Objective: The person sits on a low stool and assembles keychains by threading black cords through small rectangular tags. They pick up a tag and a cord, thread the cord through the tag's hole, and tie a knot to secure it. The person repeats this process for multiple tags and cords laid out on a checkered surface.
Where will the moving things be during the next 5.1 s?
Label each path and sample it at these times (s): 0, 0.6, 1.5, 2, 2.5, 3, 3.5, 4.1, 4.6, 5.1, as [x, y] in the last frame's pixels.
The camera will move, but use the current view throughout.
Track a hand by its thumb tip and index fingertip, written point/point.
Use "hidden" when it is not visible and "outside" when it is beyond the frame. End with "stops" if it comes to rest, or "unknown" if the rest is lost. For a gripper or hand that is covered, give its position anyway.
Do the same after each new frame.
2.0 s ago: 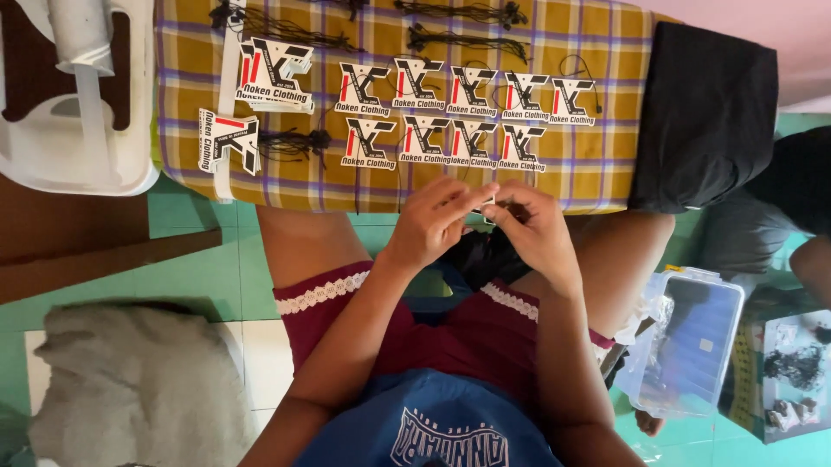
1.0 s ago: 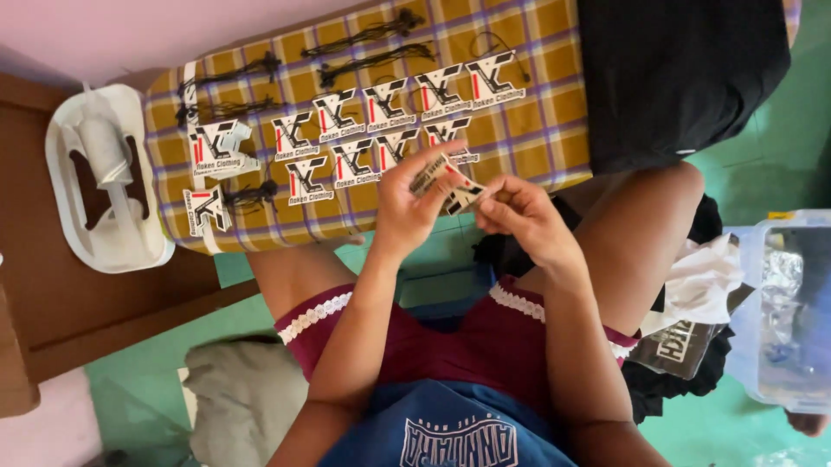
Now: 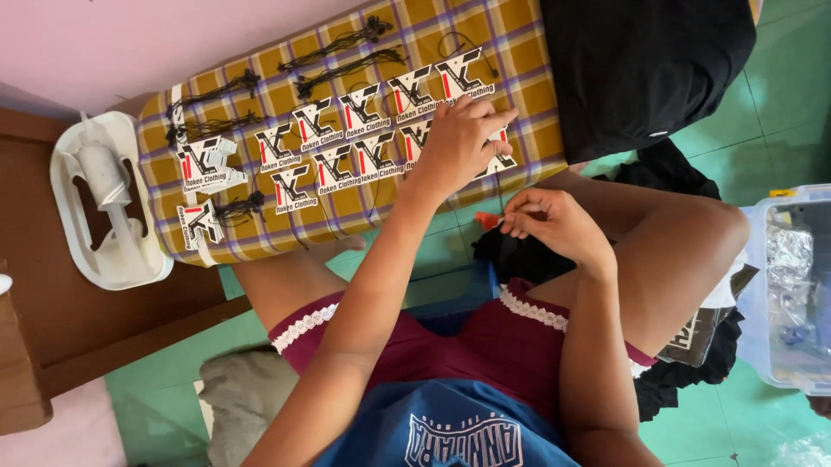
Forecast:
Noken Clothing tag with black cord: [414, 139] [414, 139] [414, 139] [424, 147] [377, 227] [348, 221] [316, 207] [354, 221] [360, 220] [349, 204]
left hand: [515, 149]/[514, 118] [504, 161]/[495, 151] [389, 244]/[386, 256] [395, 240]/[390, 258] [364, 239]/[349, 207] [333, 213]/[328, 212] [293, 206]/[287, 201] [342, 217]/[334, 208] [343, 218]/[347, 206] [332, 228]/[323, 197]
right hand: [505, 217]/[503, 218] [502, 215]/[497, 199] [403, 154]/[403, 123] [410, 154]/[413, 134] [362, 238]/[346, 193] [350, 237]/[341, 185] [366, 255]/[365, 257] [395, 208]/[418, 214] [353, 213]/[349, 192] [340, 210]/[338, 204]

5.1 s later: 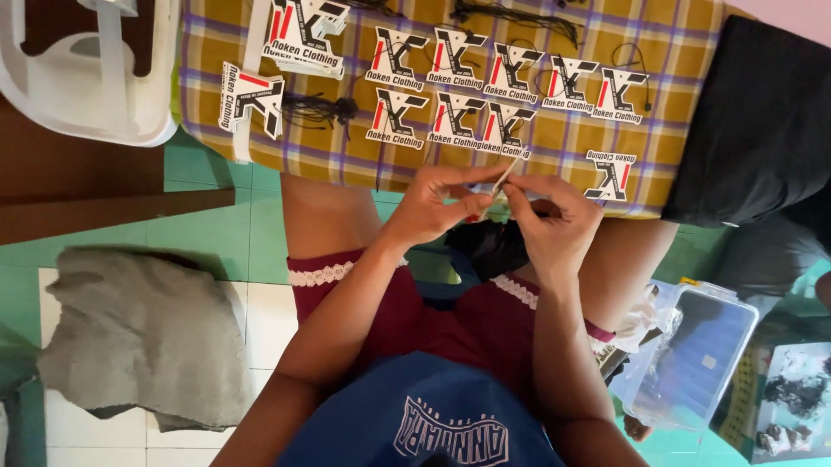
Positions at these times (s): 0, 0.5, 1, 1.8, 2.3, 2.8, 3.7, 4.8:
Noken Clothing tag with black cord: [504, 179] [492, 205] [502, 199] [478, 207] [476, 196] [483, 190] [617, 176] [628, 182]
left hand: [494, 201]/[502, 164] [501, 219]/[507, 177] [491, 211]/[504, 194] [498, 213]/[509, 188] [489, 201]/[488, 187] [505, 187]/[504, 188] [641, 188]/[642, 155] [648, 180]/[646, 173]
right hand: [504, 184]/[512, 178] [517, 188]/[516, 186] [508, 188]/[521, 181] [488, 205]/[493, 206] [496, 202]/[503, 197] [504, 210]/[503, 209] [580, 244]/[577, 238] [589, 214]/[605, 227]

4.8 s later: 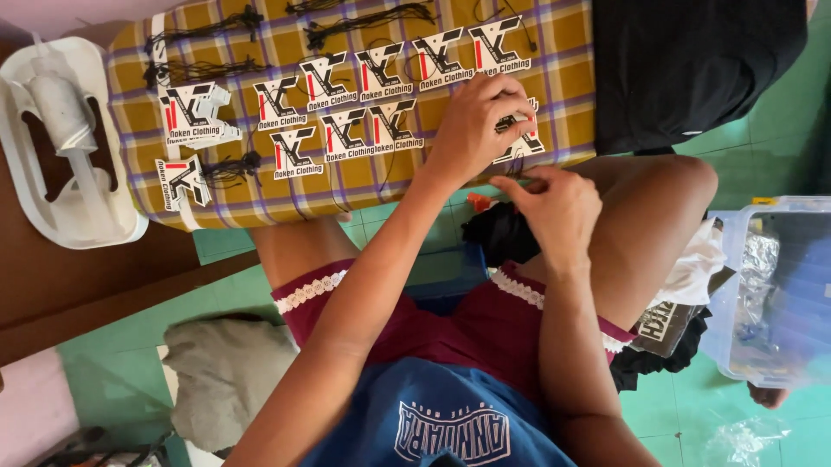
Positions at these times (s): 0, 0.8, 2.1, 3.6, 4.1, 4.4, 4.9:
Noken Clothing tag with black cord: [517, 132] [518, 132] [490, 136] stops
Noken Clothing tag with black cord: [395, 127] [395, 127] [407, 146] [396, 183] [358, 150] [359, 152] [330, 148]
left hand: [534, 123]/[530, 116] [540, 132]/[535, 120] [353, 180]/[365, 197] [379, 185]/[383, 179] [340, 162]/[339, 152] [327, 158]/[326, 151] [312, 152]/[310, 140]
right hand: [492, 177]/[523, 184] [511, 203]/[525, 188] [410, 148]/[417, 130] [411, 106]/[384, 101] [365, 202]/[344, 161] [369, 206]/[367, 189] [396, 156]/[409, 165]

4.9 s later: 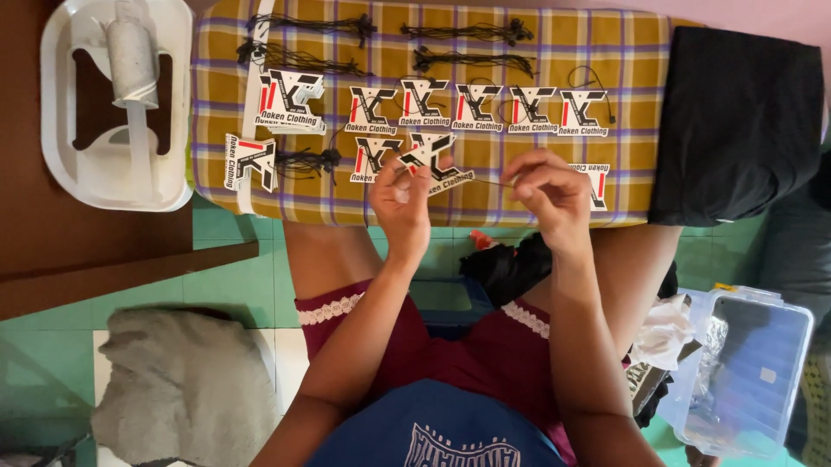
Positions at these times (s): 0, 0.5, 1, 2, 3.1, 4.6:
Noken Clothing tag with black cord: [436, 165] [450, 172] [474, 182] [483, 181] [463, 197] [473, 184]
left hand: [432, 166]/[431, 154] [435, 178]/[435, 170] [468, 189]/[476, 168] [466, 184]/[490, 166] [468, 182]/[477, 187] [480, 185]/[469, 164]
right hand: [512, 187]/[514, 197] [505, 193]/[519, 207] [486, 182]/[491, 182] [487, 182]/[488, 179] [569, 154]/[564, 156] [554, 169]/[554, 169]

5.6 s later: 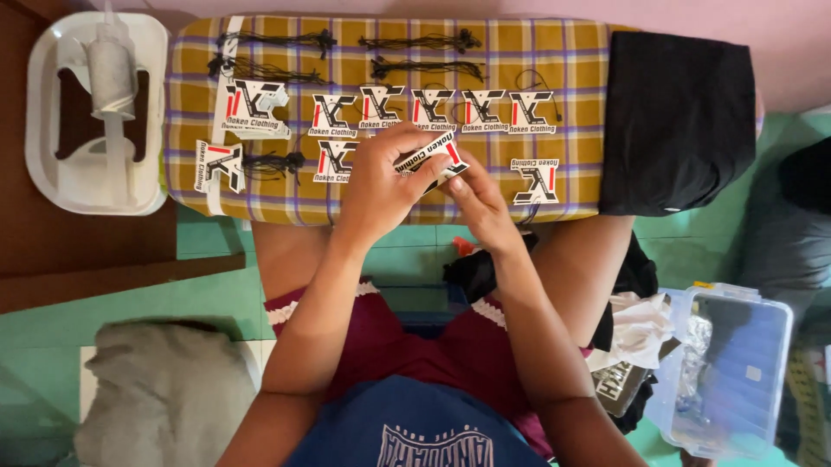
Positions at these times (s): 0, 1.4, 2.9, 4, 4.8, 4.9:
Noken Clothing tag with black cord: [434, 158] [543, 178] [543, 182] [482, 176] [505, 175] [507, 174]
left hand: [452, 154]/[451, 147] [566, 172]/[564, 151] [527, 203]/[540, 186] [467, 201]/[488, 185] [485, 196]/[510, 179] [485, 194]/[512, 177]
right hand: [453, 178]/[435, 148] [550, 232]/[541, 250] [525, 224]/[533, 236] [491, 235]/[496, 248] [484, 237]/[504, 231] [482, 244]/[509, 230]

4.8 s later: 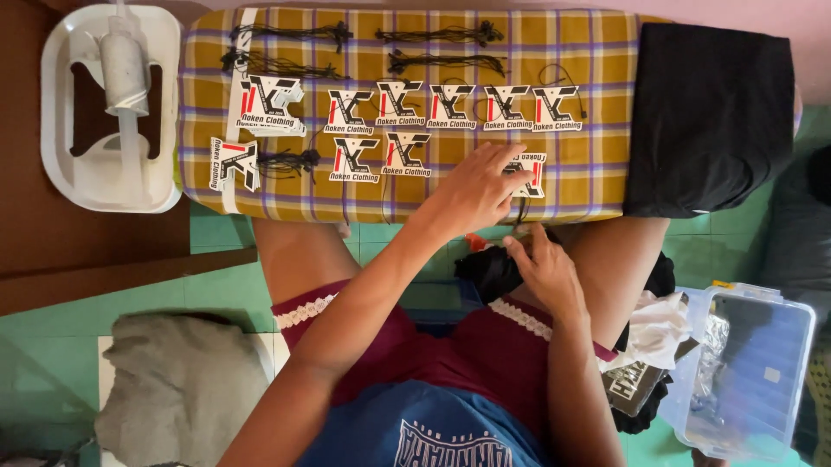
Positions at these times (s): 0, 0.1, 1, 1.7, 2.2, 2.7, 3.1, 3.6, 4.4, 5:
Noken Clothing tag with black cord: [406, 154] [406, 154] [406, 154] [412, 155] [407, 158] [407, 157] [431, 166] [422, 162] [419, 167] [425, 169]
left hand: [504, 197]/[530, 179] [503, 195]/[532, 178] [382, 161]/[397, 151] [403, 154]/[398, 151] [407, 160]/[398, 136] [415, 158]/[408, 141] [434, 167]/[428, 156] [434, 159]/[434, 147] [438, 164]/[444, 148] [438, 165]/[445, 151]
right hand: [502, 240]/[522, 233] [499, 246]/[527, 231] [378, 223]/[400, 219] [380, 230]/[380, 229] [410, 225]/[427, 247] [434, 155]/[413, 162] [439, 162]/[439, 160] [448, 162]/[446, 163] stops

